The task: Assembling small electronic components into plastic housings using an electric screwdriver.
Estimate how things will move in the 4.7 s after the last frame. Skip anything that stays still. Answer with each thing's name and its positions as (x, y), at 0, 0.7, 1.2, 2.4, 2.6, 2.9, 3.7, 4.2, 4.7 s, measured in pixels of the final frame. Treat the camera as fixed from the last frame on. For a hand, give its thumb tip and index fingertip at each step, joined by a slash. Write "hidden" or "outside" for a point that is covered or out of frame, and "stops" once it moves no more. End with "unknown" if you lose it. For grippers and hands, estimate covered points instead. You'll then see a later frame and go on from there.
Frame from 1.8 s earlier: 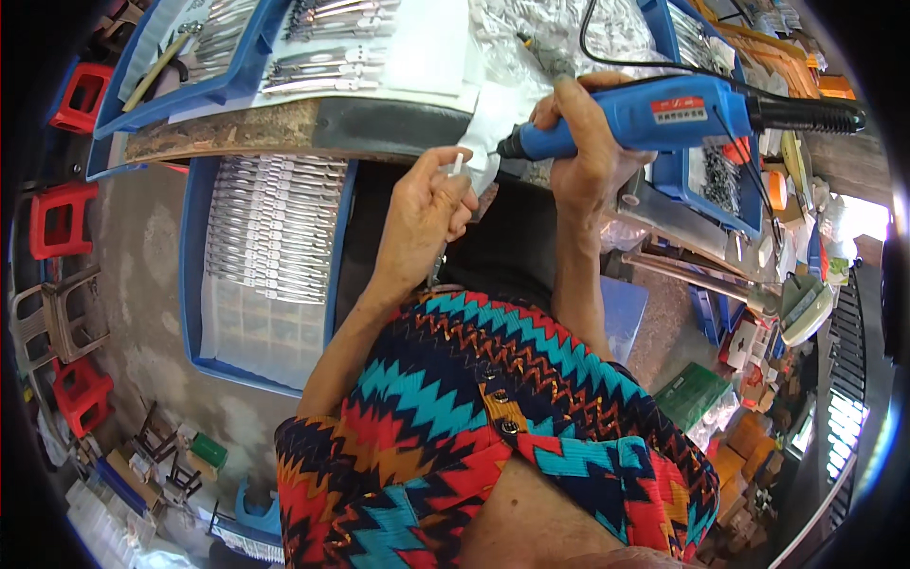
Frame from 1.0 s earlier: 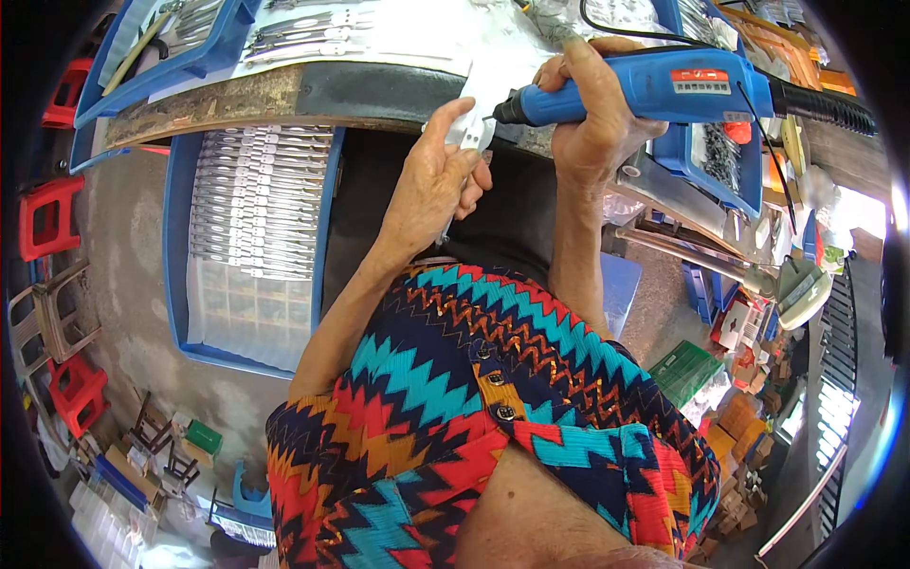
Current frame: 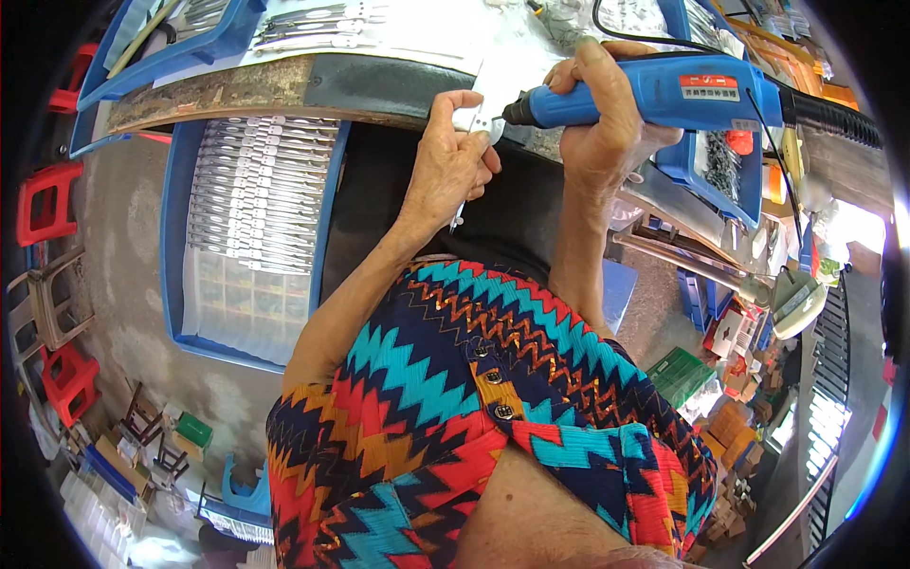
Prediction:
blue electric screwdriver: (674, 92) (680, 93) (677, 89) (662, 75) (662, 77) (649, 68) (664, 66) stops
right hand: (576, 54)/(594, 44) (591, 46)/(606, 37) (588, 45)/(604, 35) (543, 48)/(540, 21) (541, 49)/(529, 32) (530, 37)/(555, 35) (568, 21)/(585, 23) stops

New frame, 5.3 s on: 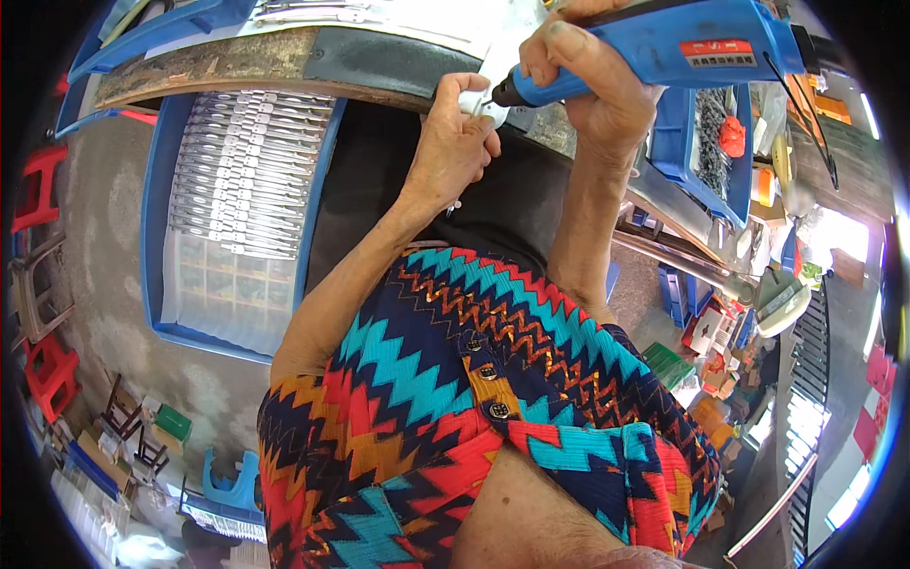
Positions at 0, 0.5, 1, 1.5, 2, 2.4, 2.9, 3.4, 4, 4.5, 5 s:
blue electric screwdriver: (675, 50) (637, 39) (644, 37) (716, 94) (679, 90) (676, 101) (677, 110) (678, 111) (679, 124) stops
silver eyeglass temple arm: (467, 143) (467, 143) (466, 141) (470, 139) (464, 134) (364, 10) outside outside hidden hidden hidden
right hand: (554, 31)/(586, 5) (532, 9)/(546, 15) (527, 30)/(515, 18) (640, 33)/(646, 25) (598, 41)/(612, 37) (596, 49)/(616, 43) (592, 55)/(613, 48) (601, 59)/(625, 51) (596, 69)/(619, 61) stops

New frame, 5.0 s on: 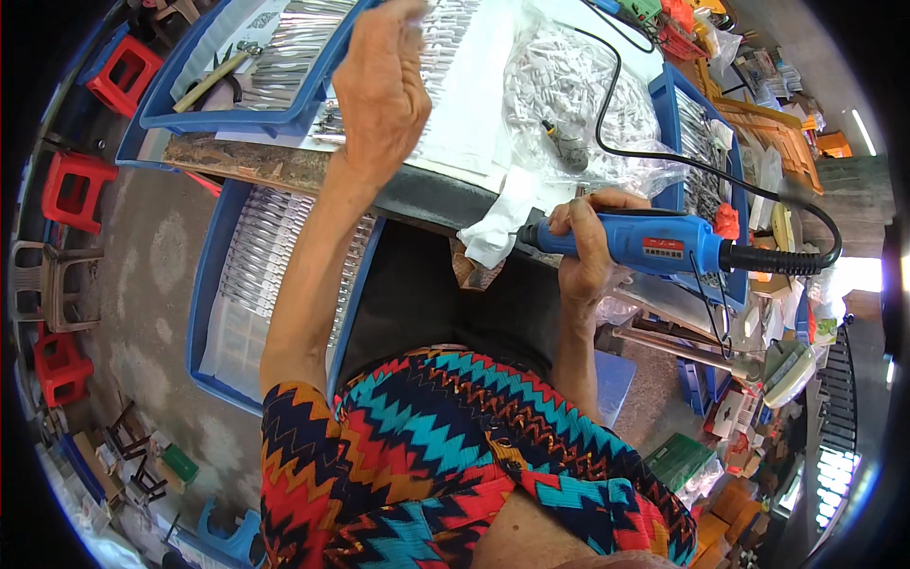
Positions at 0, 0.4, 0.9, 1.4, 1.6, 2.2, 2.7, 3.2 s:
silver eyeglass temple arm: (398, 31) (453, 215) (468, 278) (475, 275) (478, 274) (479, 271) stops
left hand: (416, 27)/(423, 14) (475, 211)/(479, 190) (493, 258)/(486, 246) (490, 249)/(492, 226) (491, 247)/(495, 225) (498, 242)/(497, 226) stops
right hand: (578, 203)/(598, 191) (571, 194)/(590, 183) (572, 192)/(586, 184) (564, 193)/(587, 183) (565, 193)/(588, 182) (557, 195)/(583, 182) (572, 195)/(589, 185) (566, 194)/(588, 181)

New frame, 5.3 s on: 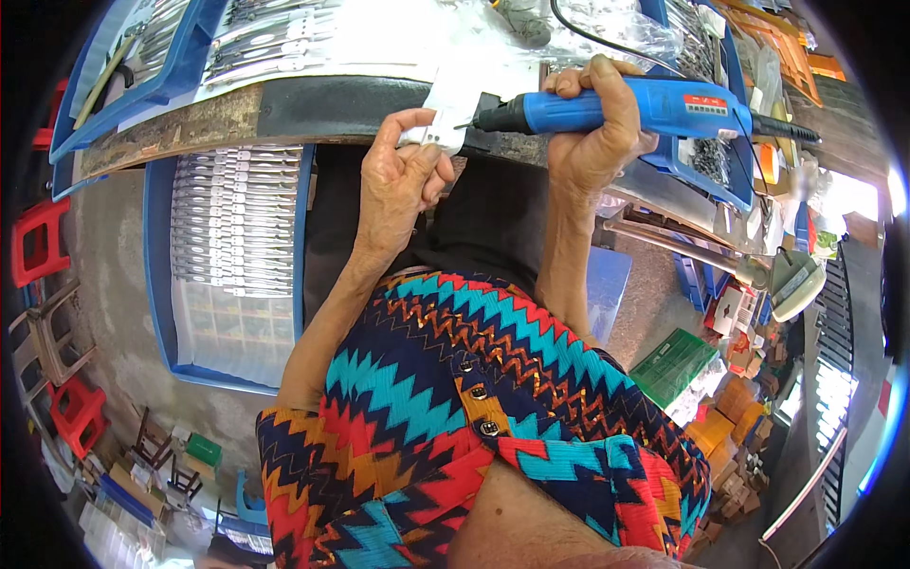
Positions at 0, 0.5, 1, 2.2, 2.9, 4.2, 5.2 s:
blue electric screwdriver: (657, 107) (661, 102) (649, 90) (645, 77) (620, 64) hidden (625, 44)
right hand: (605, 67)/(618, 65) (578, 54)/(592, 47) (555, 44)/(564, 42) (542, 24)/(565, 15) (503, 22)/(536, 11) unknown

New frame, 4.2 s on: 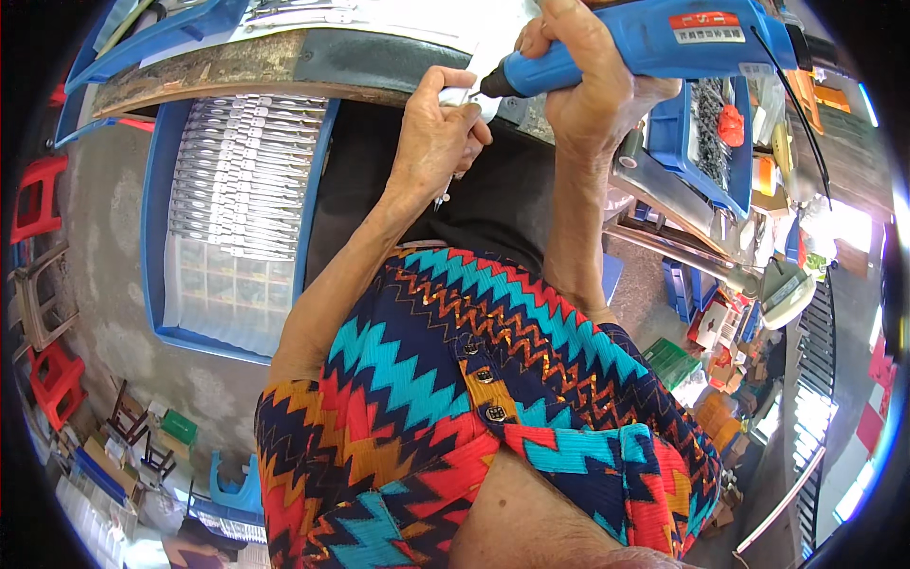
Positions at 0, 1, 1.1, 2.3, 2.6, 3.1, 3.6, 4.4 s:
blue electric screwdriver: hidden (662, 38) (673, 65) (657, 86) (656, 85) (656, 95) (653, 90) (700, 81)
silver eyeglass temple arm: (456, 142) (453, 141) (460, 140) outside outside hidden hidden hidden
silver eyeglass temple arm: hidden hidden hidden hidden hidden hidden outside (459, 146)
left hand: (480, 111)/(473, 85) (480, 107)/(471, 82) (480, 110)/(474, 85) outside outside outside outside (484, 116)/(477, 91)

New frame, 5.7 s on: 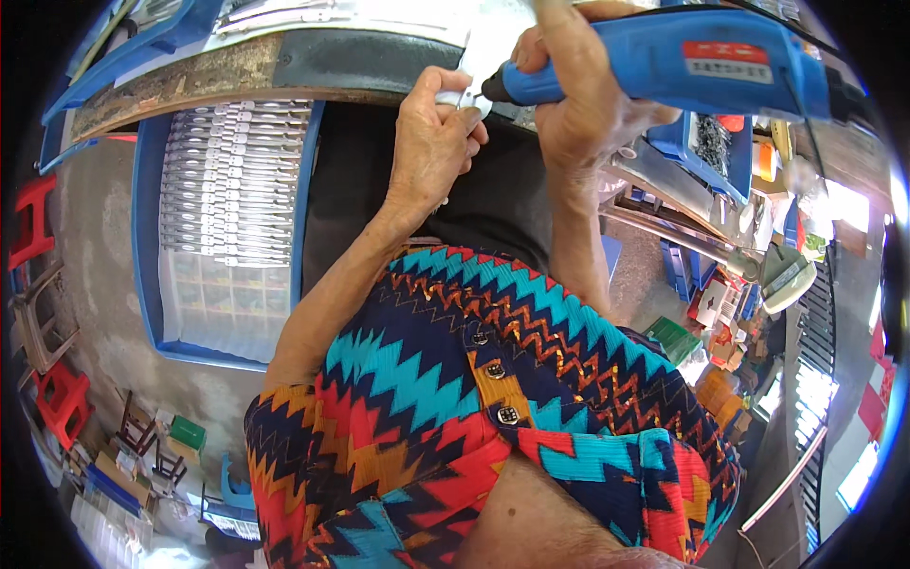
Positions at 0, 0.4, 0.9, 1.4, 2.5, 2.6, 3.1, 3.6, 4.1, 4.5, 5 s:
blue electric screwdriver: (682, 63) (673, 39) (691, 44) (686, 39) (664, 15) (647, 21) (668, 57) (658, 68) (657, 80) stops
silver eyeglass temple arm: (458, 141) (456, 140) (453, 139) (454, 139) (459, 132) (455, 137) (432, 108) outside outside hidden hidden
left hand: (480, 109)/(472, 87) (479, 112)/(471, 84) (477, 112)/(467, 86) (481, 108)/(468, 87) (479, 107)/(472, 86) (475, 112)/(468, 89) (456, 78)/(450, 56) outside outside outside outside
right hand: (529, 19)/(559, 16) (531, 4)/(562, 1) outside outside (516, 4)/outside (512, 13)/outside (569, 11)/(590, 12) (547, 23)/(580, 18) (543, 33)/(577, 22) (556, 34)/(588, 23) (543, 33)/(582, 23)

